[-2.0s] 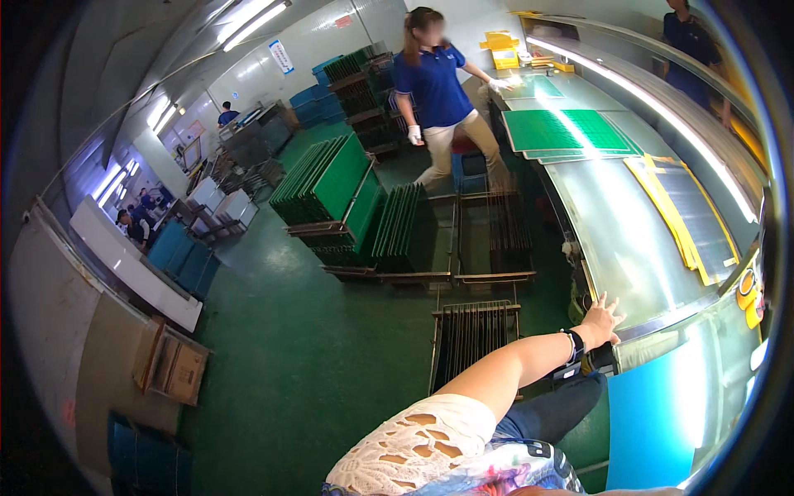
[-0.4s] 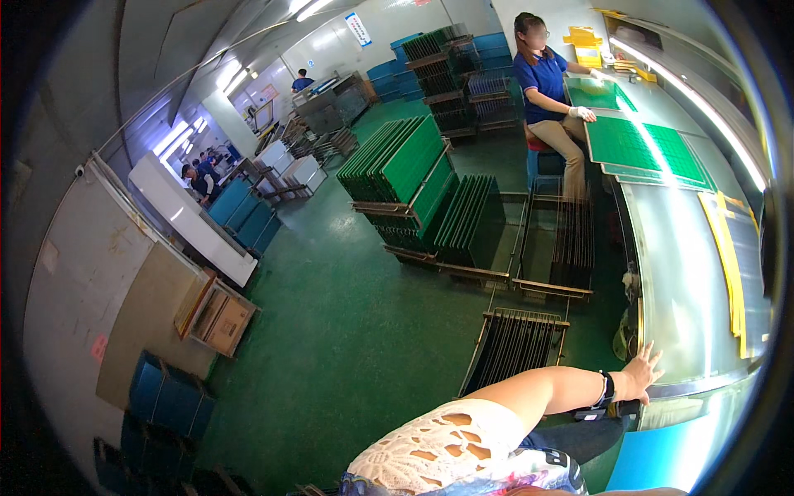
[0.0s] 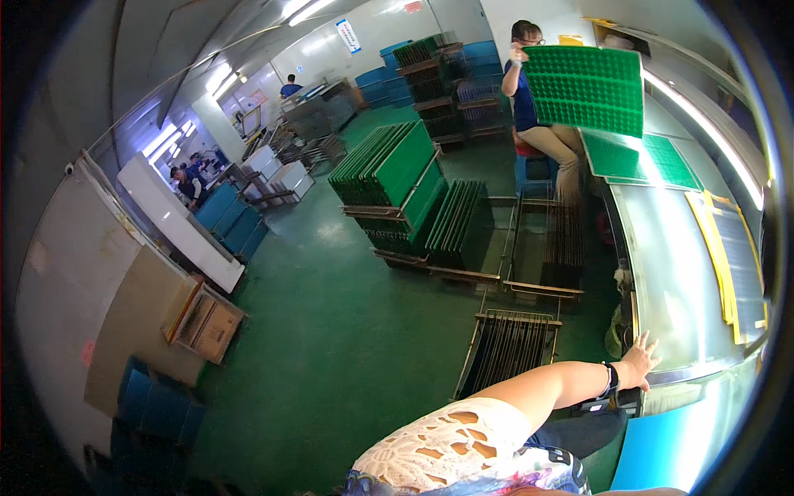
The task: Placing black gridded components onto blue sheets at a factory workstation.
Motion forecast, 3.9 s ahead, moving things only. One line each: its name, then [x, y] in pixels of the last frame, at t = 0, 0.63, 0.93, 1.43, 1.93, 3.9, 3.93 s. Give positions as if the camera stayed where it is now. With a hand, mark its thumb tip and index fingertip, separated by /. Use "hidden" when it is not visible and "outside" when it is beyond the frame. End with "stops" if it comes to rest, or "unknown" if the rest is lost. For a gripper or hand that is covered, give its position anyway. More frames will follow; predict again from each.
left hand: [643, 395]/[659, 358] [647, 387]/[659, 357] [633, 381]/[646, 355] [595, 488]/[622, 495] [600, 479]/[621, 495] outside outside

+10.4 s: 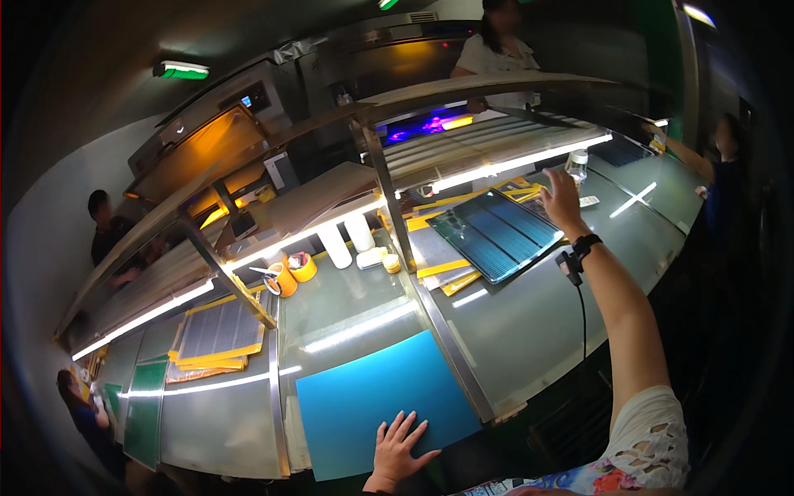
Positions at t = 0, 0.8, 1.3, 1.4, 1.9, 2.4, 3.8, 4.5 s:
black gridded film: [543, 119] [476, 149] [524, 303] [521, 347] [522, 371] [544, 291] [382, 405] [379, 408]
blue sheet: hidden [478, 149] [525, 302] [520, 346] [522, 370] [515, 356] stops
left hand: [438, 450]/[425, 423] [432, 459]/[434, 427] [453, 382]/[486, 378] [476, 382]/[519, 384] [476, 406]/[516, 406] [508, 404]/[519, 409] [314, 476]/[313, 475] [318, 476]/[315, 473]
right hand: [541, 190]/[545, 171] [473, 176]/[470, 170] [568, 370]/[542, 356] [548, 409]/[530, 397] [524, 446]/[528, 442] [636, 355]/[631, 353] [484, 426]/[492, 427] [486, 423]/[491, 425]

